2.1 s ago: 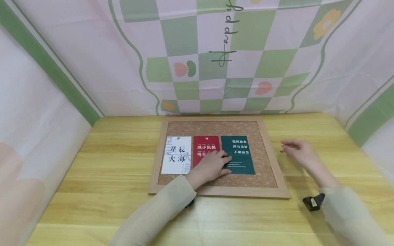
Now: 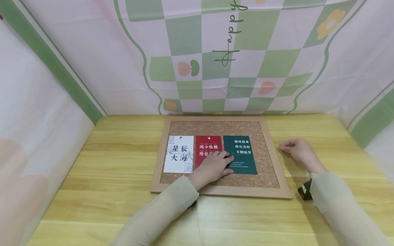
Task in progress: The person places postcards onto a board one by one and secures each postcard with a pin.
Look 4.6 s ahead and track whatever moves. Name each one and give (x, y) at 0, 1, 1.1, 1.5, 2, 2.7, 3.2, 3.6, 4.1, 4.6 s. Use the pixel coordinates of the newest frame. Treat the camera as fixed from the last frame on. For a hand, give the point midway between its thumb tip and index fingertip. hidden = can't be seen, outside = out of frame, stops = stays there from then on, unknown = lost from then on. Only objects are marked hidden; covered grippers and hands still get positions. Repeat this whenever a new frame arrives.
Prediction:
small metal pin: (280, 147) (254, 137) (252, 137) (242, 135) (236, 137) stops
right hand: (288, 147) (264, 135) (260, 134) (251, 132) (245, 134) stops

